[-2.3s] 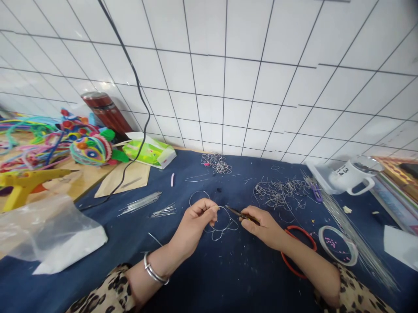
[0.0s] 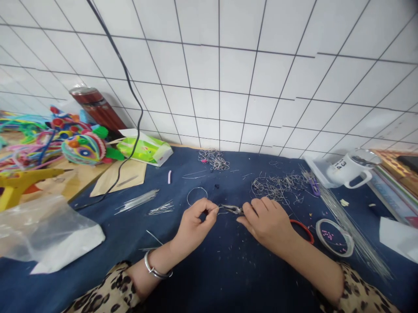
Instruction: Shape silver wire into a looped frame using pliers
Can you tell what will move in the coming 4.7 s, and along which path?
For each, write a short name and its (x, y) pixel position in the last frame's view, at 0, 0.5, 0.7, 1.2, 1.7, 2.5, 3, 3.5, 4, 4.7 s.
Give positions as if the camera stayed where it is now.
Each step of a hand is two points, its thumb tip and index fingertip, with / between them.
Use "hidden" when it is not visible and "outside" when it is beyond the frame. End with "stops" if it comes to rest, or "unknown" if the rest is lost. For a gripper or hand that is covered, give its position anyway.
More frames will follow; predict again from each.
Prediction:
looped silver wire frame: (221, 211) (223, 214) (223, 215) (222, 221) (222, 218) (223, 208) (230, 214) (232, 212) (234, 210) (230, 209)
yellow-handled pliers: (239, 210) (239, 212) (240, 212) (240, 213) (242, 207) (236, 219) stops
right hand: (242, 219)/(246, 207) (243, 219)/(245, 208) (243, 220)/(246, 208) (244, 219)/(247, 211) (245, 213)/(249, 205) (240, 218)/(233, 230) (241, 216)/(236, 231) (240, 219)/(234, 234) (239, 220)/(234, 233) (235, 227)/(236, 228)

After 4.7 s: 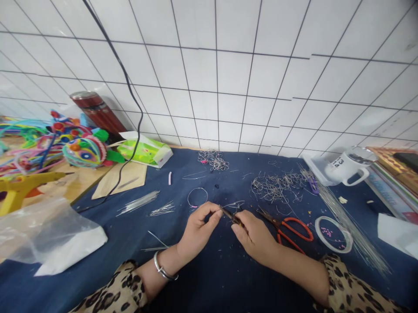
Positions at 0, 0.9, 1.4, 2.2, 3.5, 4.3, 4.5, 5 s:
looped silver wire frame: (230, 208) (219, 202) (220, 201) (220, 202) (226, 227) (222, 224) (227, 226) (226, 227)
right hand: (235, 226)/(236, 226) (237, 226)/(235, 232) (238, 226)/(237, 233) (238, 225)/(236, 235) (242, 217)/(238, 213) (241, 219)/(238, 213) (240, 220)/(238, 213) (239, 219)/(237, 216)

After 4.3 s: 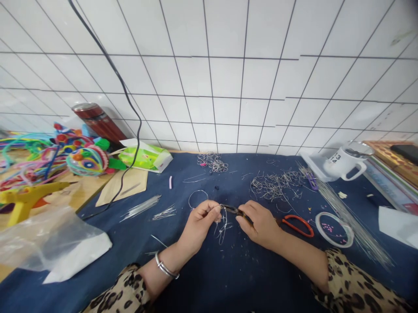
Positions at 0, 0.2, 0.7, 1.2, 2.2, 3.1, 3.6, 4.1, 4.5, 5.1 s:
looped silver wire frame: (223, 224) (227, 225) (226, 227) (230, 218) (227, 227) (233, 243) (230, 244) (233, 264) stops
yellow-handled pliers: (240, 213) (240, 214) (239, 215) (241, 209) (241, 214) (240, 215) (237, 220) (235, 221) (236, 233) (248, 240)
wire ring with pink bead: (199, 200) (199, 200) (199, 200) (199, 200) (199, 200) (199, 200) (199, 200) (199, 199) (207, 202) (245, 224)
left hand: (219, 207)/(221, 214) (220, 209)/(220, 214) (221, 211)/(220, 217) (222, 211)/(224, 213) (221, 214)/(222, 215) (229, 224)/(229, 224) (226, 225)/(230, 225) (196, 198)/(194, 196) (199, 197)/(201, 200) (241, 218)/(246, 214)
right hand: (240, 218)/(238, 212) (240, 219)/(237, 213) (239, 218)/(237, 216) (242, 212)/(241, 210) (242, 216)/(241, 214) (241, 222)/(238, 216) (241, 228)/(235, 224) (234, 227)/(235, 221) (233, 243)/(238, 229) (264, 224)/(261, 226)

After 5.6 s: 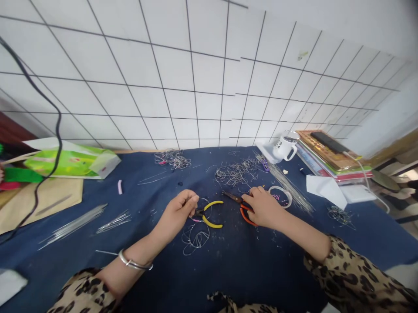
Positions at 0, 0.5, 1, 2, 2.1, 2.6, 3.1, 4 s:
wire ring with pink bead: (201, 210) (201, 210) (198, 210) (208, 216) (208, 216) (210, 216) (211, 215) (214, 216)
red-handled scissors: (246, 210) (244, 207) (239, 221) (231, 228) (232, 229) (232, 228) (232, 228) (235, 232)
left hand: (198, 197)/(196, 205) (197, 197)/(196, 206) (196, 199)/(196, 205) (208, 211)/(210, 216) (207, 210)/(210, 216) (208, 210)/(210, 218) (209, 212)/(211, 219) (208, 220)/(213, 221)
right hand: (249, 210)/(245, 199) (240, 213)/(237, 201) (232, 213)/(227, 221) (223, 220)/(219, 229) (225, 220)/(218, 229) (224, 221)/(218, 228) (223, 224)/(219, 229) (221, 232)/(222, 234)

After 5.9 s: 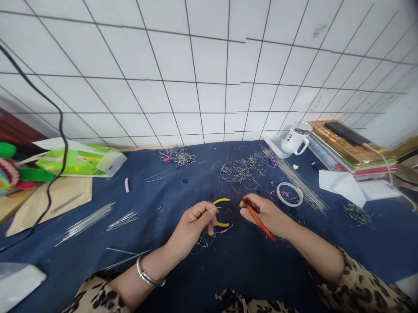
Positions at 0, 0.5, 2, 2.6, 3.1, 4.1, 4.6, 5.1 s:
yellow-handled pliers: (219, 213) (219, 213) (219, 213) (219, 213) (219, 213) (205, 211) (197, 203) (195, 192)
wire ring with pink bead: (223, 219) (219, 212) (222, 220) (222, 218) (212, 206) (190, 202) (182, 207) (181, 201)
red-handled scissors: (254, 215) (250, 232) (242, 235) (240, 234) (262, 213) (261, 204) stops
left hand: (215, 209)/(218, 215) (210, 205)/(213, 212) (223, 216)/(226, 223) (219, 214)/(221, 219) (203, 197)/(205, 199) (177, 196)/(182, 196) (173, 194)/(181, 196) (171, 194)/(179, 195)
right hand: (241, 213)/(242, 210) (235, 230)/(237, 237) (230, 238)/(233, 234) (229, 238)/(230, 236) (264, 215)/(258, 200) (217, 222)/(208, 204) (211, 213)/(205, 199) (202, 194)/(204, 199)

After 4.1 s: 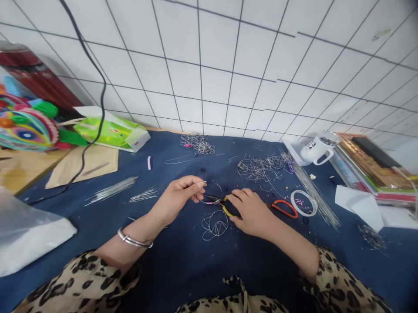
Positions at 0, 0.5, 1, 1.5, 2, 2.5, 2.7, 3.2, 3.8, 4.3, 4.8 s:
yellow-handled pliers: (225, 204) (218, 194) (221, 184) (219, 200) (218, 202) (216, 201) (216, 199) (220, 195) (222, 192) (228, 180) (225, 183)
wire ring with pink bead: (212, 192) (206, 196) (206, 190) (201, 196) (202, 204) (193, 201) (192, 200) (196, 198) (205, 196) (209, 182) (206, 186)
left hand: (203, 184)/(205, 185) (200, 182)/(205, 185) (198, 182)/(204, 184) (198, 183)/(201, 186) (202, 189)/(203, 193) (202, 190)/(204, 194) (202, 191)/(204, 195) (201, 190)/(203, 194) (203, 187)/(206, 191) (199, 182)/(202, 186) (206, 188)/(211, 191)
right hand: (233, 217)/(227, 197) (227, 207)/(223, 192) (225, 187)/(224, 192) (224, 193)/(220, 208) (225, 194)/(220, 210) (223, 197)/(220, 211) (223, 197)/(222, 209) (223, 198)/(222, 199) (226, 196)/(224, 194) (232, 187)/(235, 182) (230, 189)/(232, 184)

